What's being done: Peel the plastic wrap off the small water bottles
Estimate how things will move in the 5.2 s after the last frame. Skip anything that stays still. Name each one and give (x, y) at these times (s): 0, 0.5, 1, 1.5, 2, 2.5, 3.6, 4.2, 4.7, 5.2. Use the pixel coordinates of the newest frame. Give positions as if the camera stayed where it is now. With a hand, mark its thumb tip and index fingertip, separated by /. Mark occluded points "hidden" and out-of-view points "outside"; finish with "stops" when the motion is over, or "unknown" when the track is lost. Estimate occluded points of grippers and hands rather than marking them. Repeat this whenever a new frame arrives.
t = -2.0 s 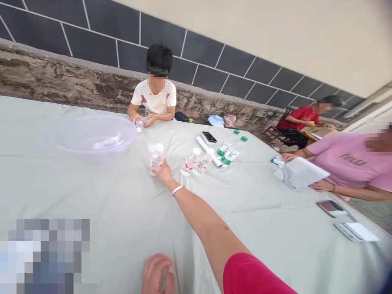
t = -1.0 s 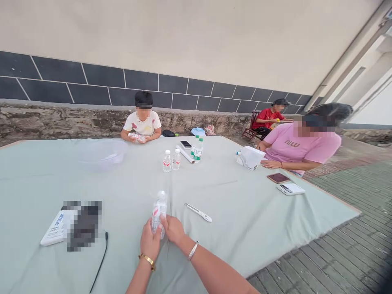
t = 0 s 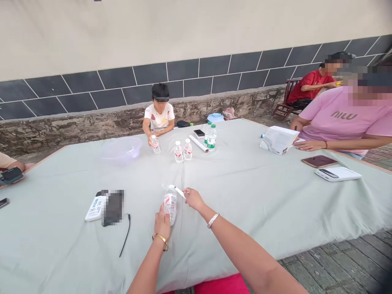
small water bottle with red label: (170, 206) (172, 206) (173, 207) (175, 208) (174, 208) hidden (168, 212) (170, 208) (164, 210) (159, 205)
clear plastic wrap: (170, 203) (171, 203) (173, 203) (178, 203) (175, 206) (172, 207) (170, 211) (174, 216) (171, 213) (171, 210)
slim white utility knife: (181, 193) (194, 216) (211, 195) stops
right hand: (186, 192)/(182, 193) (201, 216)/(196, 218) (179, 190)/(183, 193) (191, 183)/(188, 188) (182, 203)/(183, 210) (179, 203)/(180, 213) (180, 220)/(182, 227) (184, 217)/(175, 212) (179, 208)/(178, 198) (186, 211)/(175, 206)

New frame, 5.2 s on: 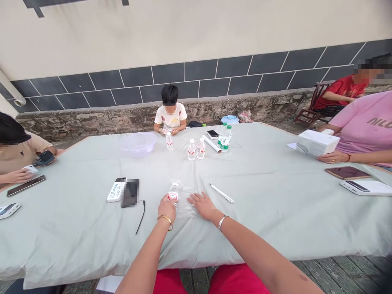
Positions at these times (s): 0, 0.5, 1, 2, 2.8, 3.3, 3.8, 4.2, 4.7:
small water bottle with red label: (173, 196) (159, 197) (164, 199) (179, 202) (181, 195) (181, 158) (180, 150) stops
clear plastic wrap: (183, 203) (174, 199) (177, 197) (169, 194) (166, 198) (166, 211) (169, 204) (171, 199) (178, 202)
left hand: (172, 205)/(176, 200) (156, 197)/(152, 198) unknown
right hand: (197, 205)/(186, 200) (189, 206)/(189, 198) (195, 209)/(191, 209) (177, 202)/(175, 198) (178, 202)/(179, 195) (178, 162)/(182, 159) (173, 168)/(178, 161) (183, 188)/(182, 187) (194, 189)/(190, 189)

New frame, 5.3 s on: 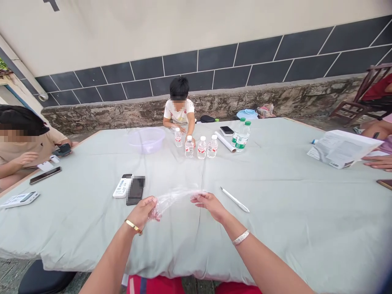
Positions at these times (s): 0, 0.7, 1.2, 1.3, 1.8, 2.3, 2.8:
clear plastic wrap: (176, 198) (164, 210) (169, 204) (169, 205) (170, 251) (169, 225) (180, 219)
left hand: (159, 198)/(156, 209) (154, 207)/(151, 221) (159, 238)/(148, 234) (154, 235)/(146, 236) (180, 266)/(171, 264) (154, 208)/(150, 216) (174, 209)/(172, 224)
right hand: (195, 199)/(192, 198) (169, 191)/(169, 190) (188, 199)/(188, 193) (190, 214)/(182, 198) (180, 270)/(156, 232) (178, 237)/(178, 239) (183, 223)/(178, 217)

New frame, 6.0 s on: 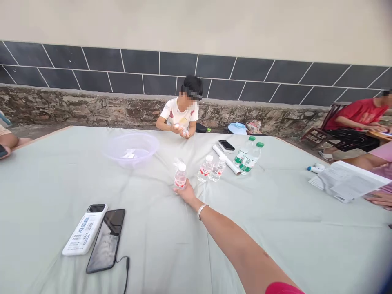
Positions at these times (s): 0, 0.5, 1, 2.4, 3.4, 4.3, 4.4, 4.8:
small water bottle with red label: (180, 178) outside outside (183, 288) outside outside outside outside
clear plastic wrap: (179, 175) (188, 288) outside (180, 281) (162, 292) outside outside outside
slim white utility knife: (261, 262) (261, 262) (261, 262) (251, 291) (264, 280) stops
right hand: (174, 189)/(180, 179) outside/(189, 286) unknown

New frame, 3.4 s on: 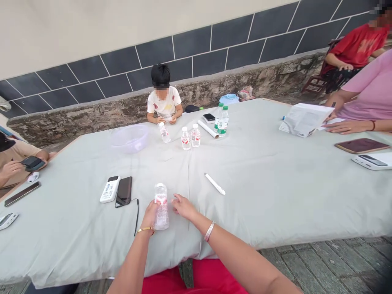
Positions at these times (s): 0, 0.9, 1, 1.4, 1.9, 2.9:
small water bottle with red label: (161, 207) (167, 214) (168, 215) (168, 214) (170, 206) (169, 203)
clear plastic wrap: (161, 206) (169, 206) (170, 207) (174, 201) (172, 202) (168, 200)
left hand: (161, 201)/(162, 199) (163, 205)/(170, 203) (165, 205)/(171, 202) (161, 201)/(173, 208) (167, 198)/(167, 197) (166, 192)/(160, 192)

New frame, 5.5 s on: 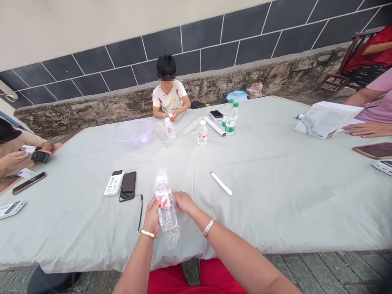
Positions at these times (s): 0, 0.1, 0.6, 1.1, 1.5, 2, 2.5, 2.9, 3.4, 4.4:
small water bottle with red label: (166, 207) (167, 205) (182, 193) (169, 205) (167, 202) (146, 209) (151, 207) (157, 208) (165, 205) (200, 157)
clear plastic wrap: (168, 210) (172, 210) (192, 198) (181, 211) (182, 213) (172, 208) (176, 207) (176, 204) (169, 197) (162, 181)
left hand: (161, 196)/(165, 195) (161, 193)/(165, 191) (185, 187)/(180, 179) (166, 199)/(157, 191) (176, 208)/(173, 206) (153, 207)/(142, 199) (143, 206)/(141, 202) (147, 206)/(148, 212) (142, 203)/(144, 208) (153, 201)/(150, 207)

